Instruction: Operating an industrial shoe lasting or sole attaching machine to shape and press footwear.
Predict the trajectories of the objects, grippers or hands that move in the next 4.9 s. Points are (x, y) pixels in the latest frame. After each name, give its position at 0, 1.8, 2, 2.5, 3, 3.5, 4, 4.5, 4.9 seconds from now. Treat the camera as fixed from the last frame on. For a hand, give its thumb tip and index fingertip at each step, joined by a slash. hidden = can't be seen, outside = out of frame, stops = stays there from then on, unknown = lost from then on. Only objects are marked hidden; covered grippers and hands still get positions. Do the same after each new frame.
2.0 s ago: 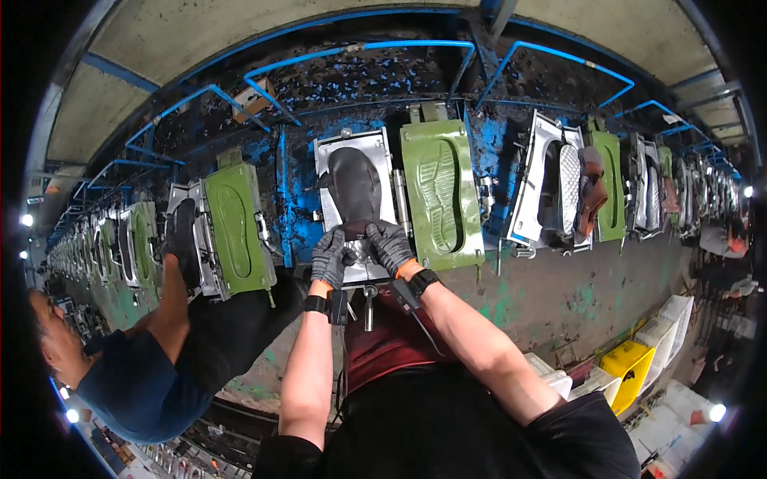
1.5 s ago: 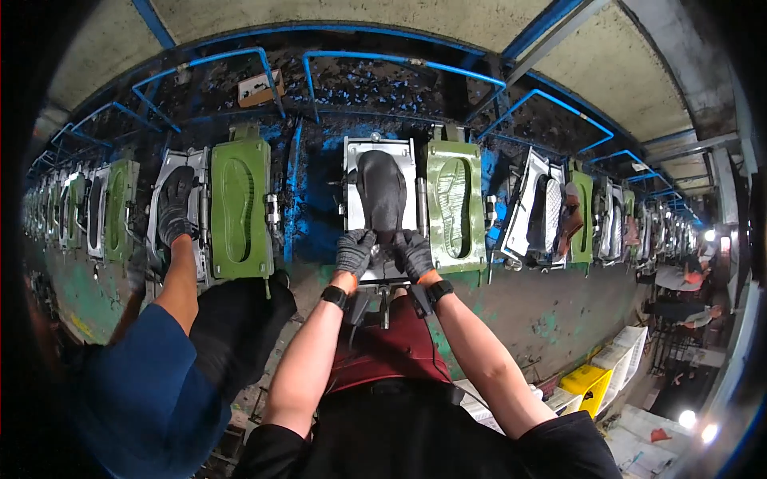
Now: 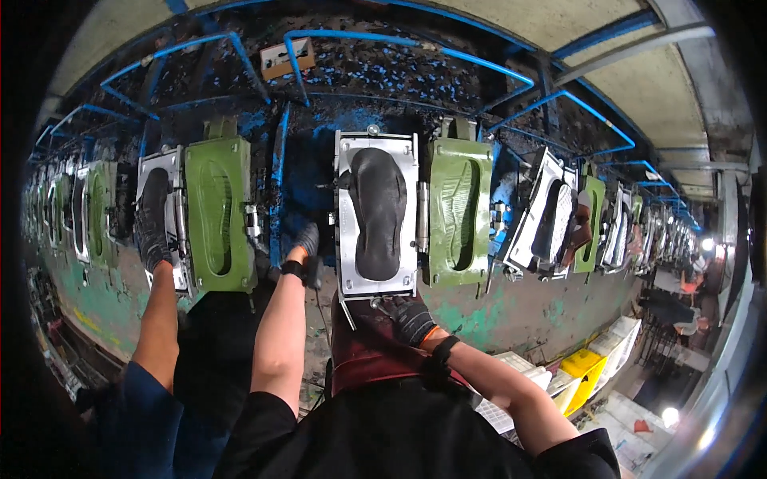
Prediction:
black shoe last with quilted footbed: hidden (557, 220) (534, 249) (554, 242) (557, 223) (560, 228) (575, 227) (560, 224) (564, 224)
silver hinged mold frame: (378, 216) (417, 213) stops
silver hinged mold frame: hidden (572, 214) (572, 214) (572, 214) (572, 214) (554, 223) (574, 229) (565, 231) (561, 225)
left hand: (314, 213)/(330, 218) (565, 249)/(561, 230) (532, 252)/(518, 242) (540, 224)/(533, 217) (545, 231)/(533, 225) (516, 283)/(502, 248) (549, 265)/(553, 247) (557, 255)/(552, 251) (564, 227)/(569, 203)
right hand: (386, 322)/(379, 302) (538, 243)/(531, 236) (535, 282)/(523, 276) (556, 234)/(557, 237) (559, 239)/(556, 237) (553, 228)/(547, 221) (558, 260)/(563, 232) (548, 273)/(552, 254) (548, 295)/(554, 264)

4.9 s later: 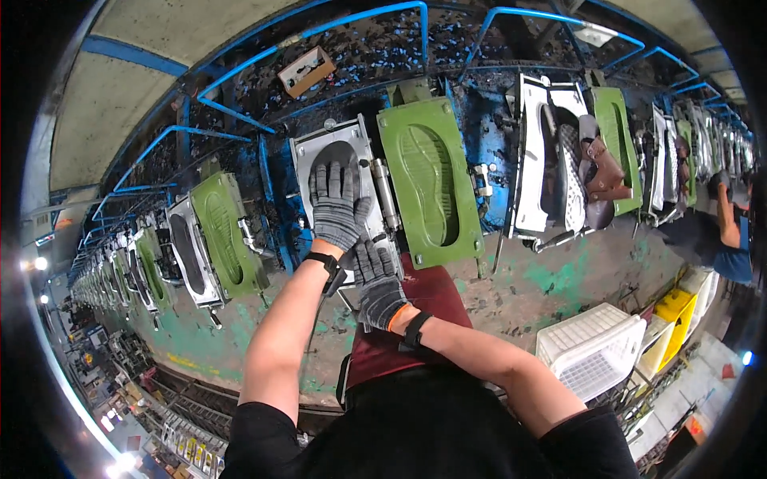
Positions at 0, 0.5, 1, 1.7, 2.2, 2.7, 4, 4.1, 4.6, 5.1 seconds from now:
black shoe last with quilted footbed: (568, 174) (568, 174) (568, 174) (574, 173) (572, 168) (524, 203) (560, 167) (564, 152) (569, 165) (579, 164)
brown sandal upper: (603, 171) (603, 171) (603, 171) (603, 171) (619, 162) hidden hidden hidden hidden hidden
silver hinged mold frame: (551, 162) (551, 162) (551, 162) (551, 162) (551, 162) (551, 162) (551, 162) (551, 162) (558, 166) (585, 172)
left hand: (363, 201)/(348, 167) (376, 198)/(359, 164) (313, 218)/(321, 215) (590, 227)/(589, 195) (590, 154)/(574, 125) (524, 189)/(515, 188) (548, 198)/(539, 183) (550, 196)/(544, 182) (558, 250)/(532, 225) (563, 174)/(552, 162)
right hand: (357, 299)/(358, 257) (389, 313)/(382, 296) (390, 308)/(369, 289) (576, 243)/(581, 240) (621, 174)/(618, 183) (517, 237)/(510, 233) (563, 167)/(553, 148) (540, 179)/(530, 173) (567, 168)/(557, 151) (569, 242)/(581, 199)

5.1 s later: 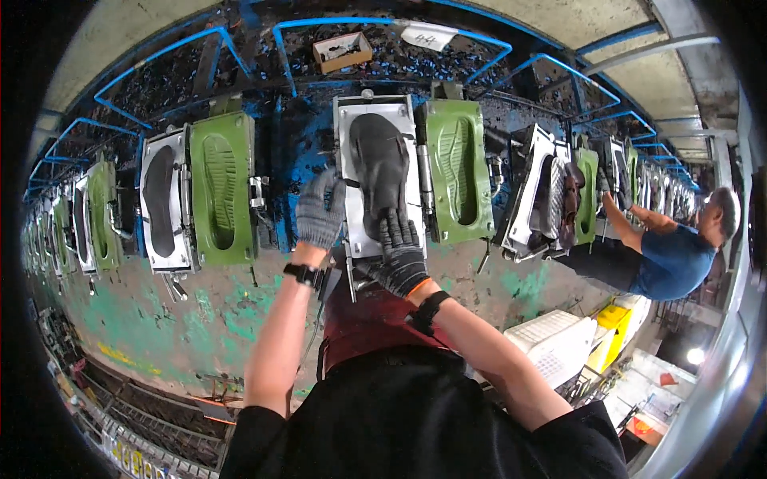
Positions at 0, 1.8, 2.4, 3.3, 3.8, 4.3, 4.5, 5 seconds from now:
black shoe last with quilted footbed: (551, 198) (551, 198) (555, 196) (511, 216) (531, 223) (537, 194) (528, 207) (530, 199)
left hand: (342, 186)/(334, 172) (370, 201)/(359, 188) (570, 237)/(572, 232) (517, 242)/(513, 228) (526, 200)/(518, 196) (536, 175)/(530, 165) (529, 200)/(516, 196) (526, 205)/(517, 202)
right hand: (364, 262)/(384, 216) (419, 287)/(412, 264) (567, 221)/(566, 223) (502, 245)/(488, 233) (543, 214)/(541, 209) (547, 201)/(548, 197) (540, 228)/(540, 224) (546, 219)/(542, 210)

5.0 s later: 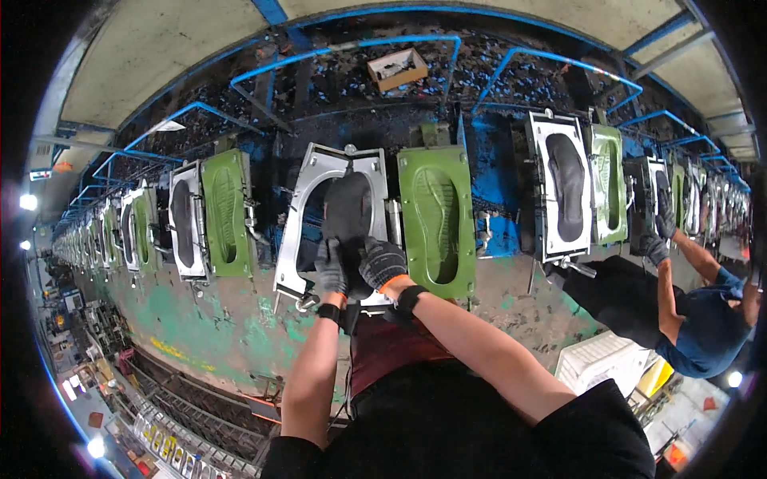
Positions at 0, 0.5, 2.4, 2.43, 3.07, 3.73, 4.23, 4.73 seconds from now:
black shoe last with quilted footbed: (349, 231) (360, 236) (339, 238) (338, 238) (359, 239) (335, 249) stops
silver hinged mold frame: (337, 228) (337, 228) (337, 228) (337, 228) (337, 228) (361, 236) (358, 237) (311, 225)
left hand: (328, 241)/(330, 236) (354, 266)/(348, 244) (382, 220)/(369, 183) (380, 217)/(367, 182) (379, 237)/(364, 192) (315, 192)/(315, 185) (315, 246)/(311, 240) (342, 258)/(327, 244)
right hand: (358, 258)/(364, 245) (344, 230)/(344, 222) (354, 328)/(363, 282) (351, 327)/(360, 281) (350, 332)/(356, 292) (369, 333)/(368, 313) (377, 326)/(366, 312) (472, 350)/(472, 348)

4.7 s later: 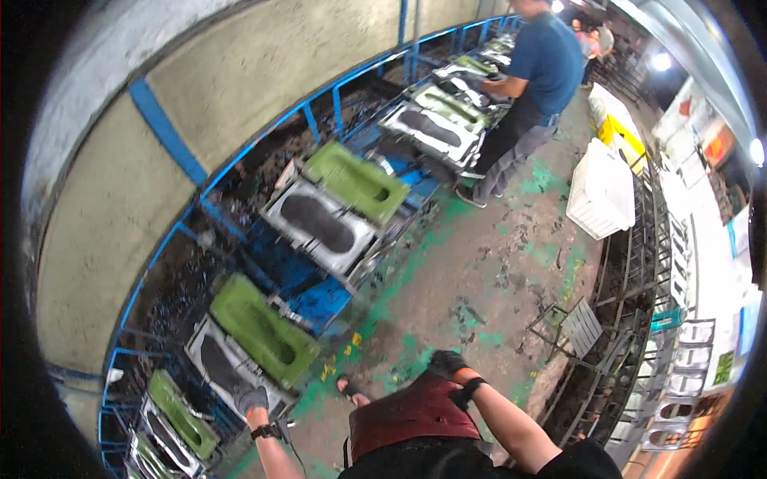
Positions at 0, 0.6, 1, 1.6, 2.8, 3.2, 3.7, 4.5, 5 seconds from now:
black shoe last with quilted footbed: hidden hidden hidden hidden (533, 48) (533, 48) (532, 47) (538, 67) (535, 51)
left hand: (266, 380)/(253, 378) (509, 285)/(500, 284) (571, 210)/(563, 211) (583, 160)/(580, 162) (569, 66)/(567, 68) (546, 46)/(543, 45) (540, 45)/(533, 42) (530, 63)/(525, 66) (527, 46)/(522, 49)
right hand: (435, 365)/(437, 363) (550, 310)/(547, 316) (602, 278)/(596, 282) (626, 211)/(625, 212) (600, 100)/(598, 101) (559, 62)/(560, 64) (546, 48)/(547, 49) (543, 60)/(540, 59) (535, 46)/(535, 47)

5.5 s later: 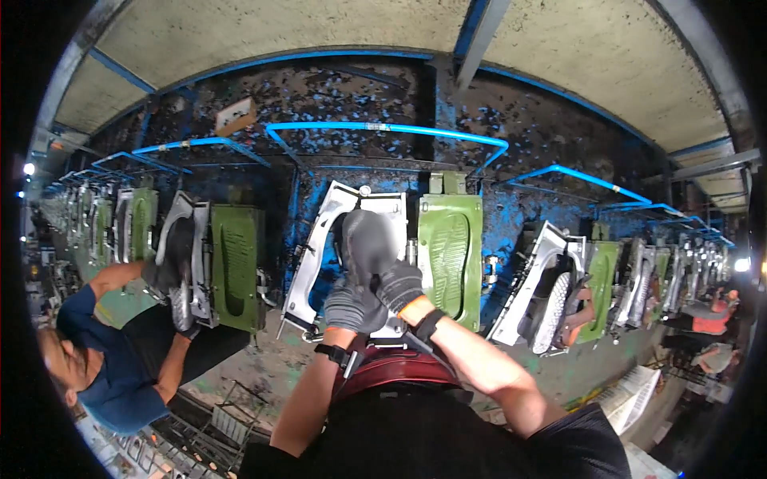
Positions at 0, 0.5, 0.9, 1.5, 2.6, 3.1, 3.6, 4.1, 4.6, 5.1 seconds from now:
black shoe last with quilted footbed: (550, 310) (550, 310) (550, 310) (550, 310) (550, 310) (550, 310) (542, 309) (527, 308) (521, 303) (537, 312)
brown sandal upper: (579, 311) (579, 311) (579, 311) (579, 311) (579, 311) (579, 311) (567, 307) (605, 279) hidden hidden
silver hinged mold frame: (351, 263) (349, 263) (378, 267) (370, 271) stops
left hand: (366, 286)/(359, 275) (321, 325)/(284, 291) (360, 353)/(334, 311) (390, 258)/(382, 231) (314, 255)/(310, 251) (384, 314)/(378, 301) (559, 345)/(561, 338) (537, 290)/(545, 274) (520, 308)/(502, 296) (538, 303)/(528, 294)
right hand: (371, 273)/(376, 266) (356, 276)/(354, 264) (371, 284)/(359, 259) (356, 357)/(373, 315) (377, 371)/(369, 346) (445, 359)/(453, 353) (557, 342)/(569, 330) (593, 305)/(592, 310) (521, 337)/(515, 331) (539, 312)/(539, 315)

